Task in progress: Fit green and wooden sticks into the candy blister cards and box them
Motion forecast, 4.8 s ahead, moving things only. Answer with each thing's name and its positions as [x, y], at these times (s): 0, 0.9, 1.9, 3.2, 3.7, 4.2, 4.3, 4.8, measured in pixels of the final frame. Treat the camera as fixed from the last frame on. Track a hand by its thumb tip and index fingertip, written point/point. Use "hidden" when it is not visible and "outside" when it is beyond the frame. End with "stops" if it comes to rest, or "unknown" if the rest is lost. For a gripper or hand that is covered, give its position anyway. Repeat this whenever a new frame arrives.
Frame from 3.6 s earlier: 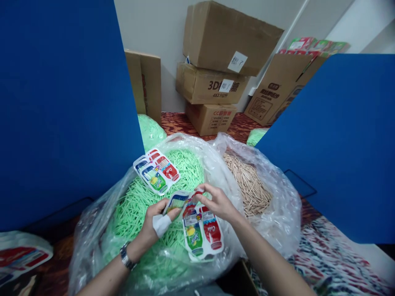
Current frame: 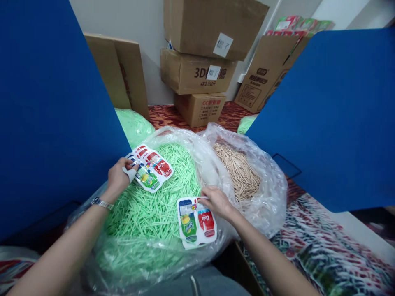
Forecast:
red and green soda-print candy pouch: [197, 220] [181, 196] [190, 198] hidden [198, 208] [199, 204] [201, 202] [196, 198]
bunch of tan wooden sticks: hidden hidden hidden hidden [256, 185] [257, 181] [258, 179] [248, 165]
left hand: [138, 164]/[132, 162] [193, 209]/[181, 170] [203, 209]/[199, 210] unknown
right hand: [200, 199]/[203, 199] [194, 193]/[192, 197] [261, 191]/[261, 186] [254, 187]/[252, 188] [257, 175]/[251, 177] [263, 167]/[258, 170] [262, 164]/[257, 167] [242, 163]/[240, 161]

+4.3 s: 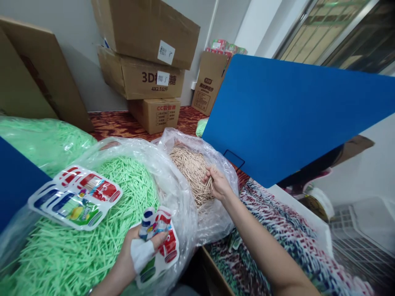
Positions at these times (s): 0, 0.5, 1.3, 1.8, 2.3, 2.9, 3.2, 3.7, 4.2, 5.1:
red and green soda-print candy pouch: [155, 224] [147, 223] [145, 220] [141, 222] [140, 220] [124, 226] [131, 240] [131, 252] [150, 257] [146, 256]
bunch of tan wooden sticks: [209, 182] [184, 177] [165, 192] [157, 198] [158, 202] hidden hidden hidden hidden hidden
left hand: [164, 233]/[160, 238] [157, 224]/[155, 228] [144, 224]/[144, 232] [142, 224]/[140, 235] [140, 226]/[136, 239] [137, 227]/[134, 227] [140, 244]/[135, 238] [136, 255]/[124, 276] [147, 276]/[125, 293] [140, 277]/[119, 292]
right hand: [209, 167]/[207, 169] [179, 176]/[178, 174] [163, 188]/[161, 187] [154, 197]/[151, 197] [156, 201]/[153, 200] [140, 214]/[132, 194] [133, 233]/[129, 227] [132, 252]/[139, 254] [128, 220]/[127, 212] [118, 217]/[124, 217]

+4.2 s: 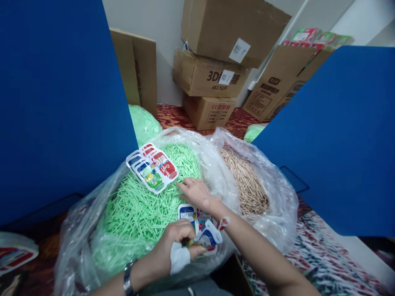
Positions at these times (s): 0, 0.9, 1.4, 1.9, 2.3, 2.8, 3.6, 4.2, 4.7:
red and green soda-print candy pouch: [208, 234] [203, 232] [198, 222] [188, 217] [192, 203] [189, 200] [185, 202] [183, 207] [182, 208]
bunch of green sticks: hidden hidden [198, 176] [205, 177] [229, 170] [219, 183] [195, 194] [188, 201] hidden
left hand: [205, 248]/[187, 251] [197, 246]/[182, 247] [194, 236]/[180, 242] [191, 227]/[180, 230] [191, 218]/[185, 225] [187, 213]/[187, 217] [183, 210]/[185, 211] [181, 213]/[182, 210] [171, 218]/[176, 215]
right hand: [181, 197]/[180, 189] [176, 191]/[178, 192] [195, 178]/[196, 183] [204, 165]/[200, 170] [218, 178]/[209, 178] [210, 187]/[197, 189] [197, 196]/[193, 183] [191, 205]/[186, 193] [185, 183]/[184, 184]

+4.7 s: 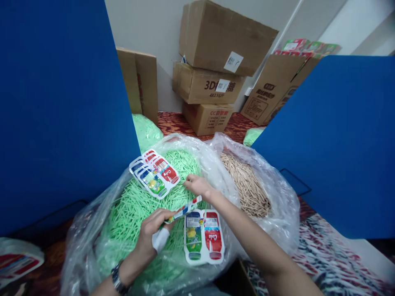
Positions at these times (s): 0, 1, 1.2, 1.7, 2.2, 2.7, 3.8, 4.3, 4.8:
red and green soda-print candy pouch: [183, 210] [184, 204] [186, 207] [177, 194] [159, 175] stops
red and green soda-print candy pouch: [204, 237] [204, 237] [204, 237] [204, 237] [204, 237] [199, 227] [190, 213] [190, 209] [182, 205]
left hand: [173, 220]/[178, 218] [179, 213]/[176, 214] [179, 211]/[176, 213] [176, 194]/[172, 187] [152, 176]/[141, 166] [148, 177]/[140, 170] [190, 209]/[175, 190] [198, 209]/[187, 198] [200, 217]/[191, 192]
right hand: [186, 187]/[185, 188] [203, 188]/[199, 174] [201, 194]/[198, 191] [202, 194]/[198, 181] [207, 218]/[205, 205] [206, 203]/[209, 204] [201, 194]/[195, 192] [220, 190]/[208, 176] [199, 215]/[191, 213]

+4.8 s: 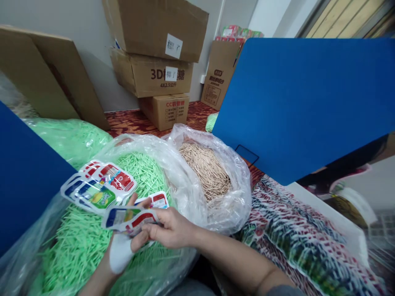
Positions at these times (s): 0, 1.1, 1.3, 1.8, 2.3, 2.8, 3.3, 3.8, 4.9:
red and green soda-print candy pouch: [133, 219] [161, 219] [159, 219] [162, 219] [162, 219] [162, 221] [165, 221] [168, 222] [168, 223]
left hand: [149, 227]/[144, 200] [174, 223]/[172, 219] [170, 224]/[169, 217] [172, 223]/[171, 221] [174, 223]/[172, 222] [174, 225]/[173, 221] [177, 225]/[176, 224] [180, 227]/[179, 226] [179, 224]/[177, 221]
right hand: [143, 227]/[136, 227] [174, 198]/[174, 183] [191, 194]/[191, 175] [206, 198]/[205, 186] [207, 197]/[204, 188] [215, 186]/[211, 187] [210, 178]/[207, 183] unknown

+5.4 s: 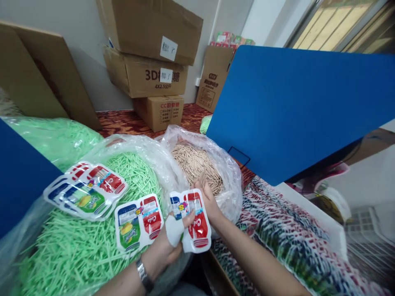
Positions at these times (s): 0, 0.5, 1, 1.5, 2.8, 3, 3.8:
red and green soda-print candy pouch: [190, 218] [165, 216] [140, 215] [141, 220] [181, 198] [183, 198] [181, 192]
bunch of tan wooden sticks: [204, 200] [195, 205] [185, 211] [178, 211] [207, 171] [209, 169] [191, 185]

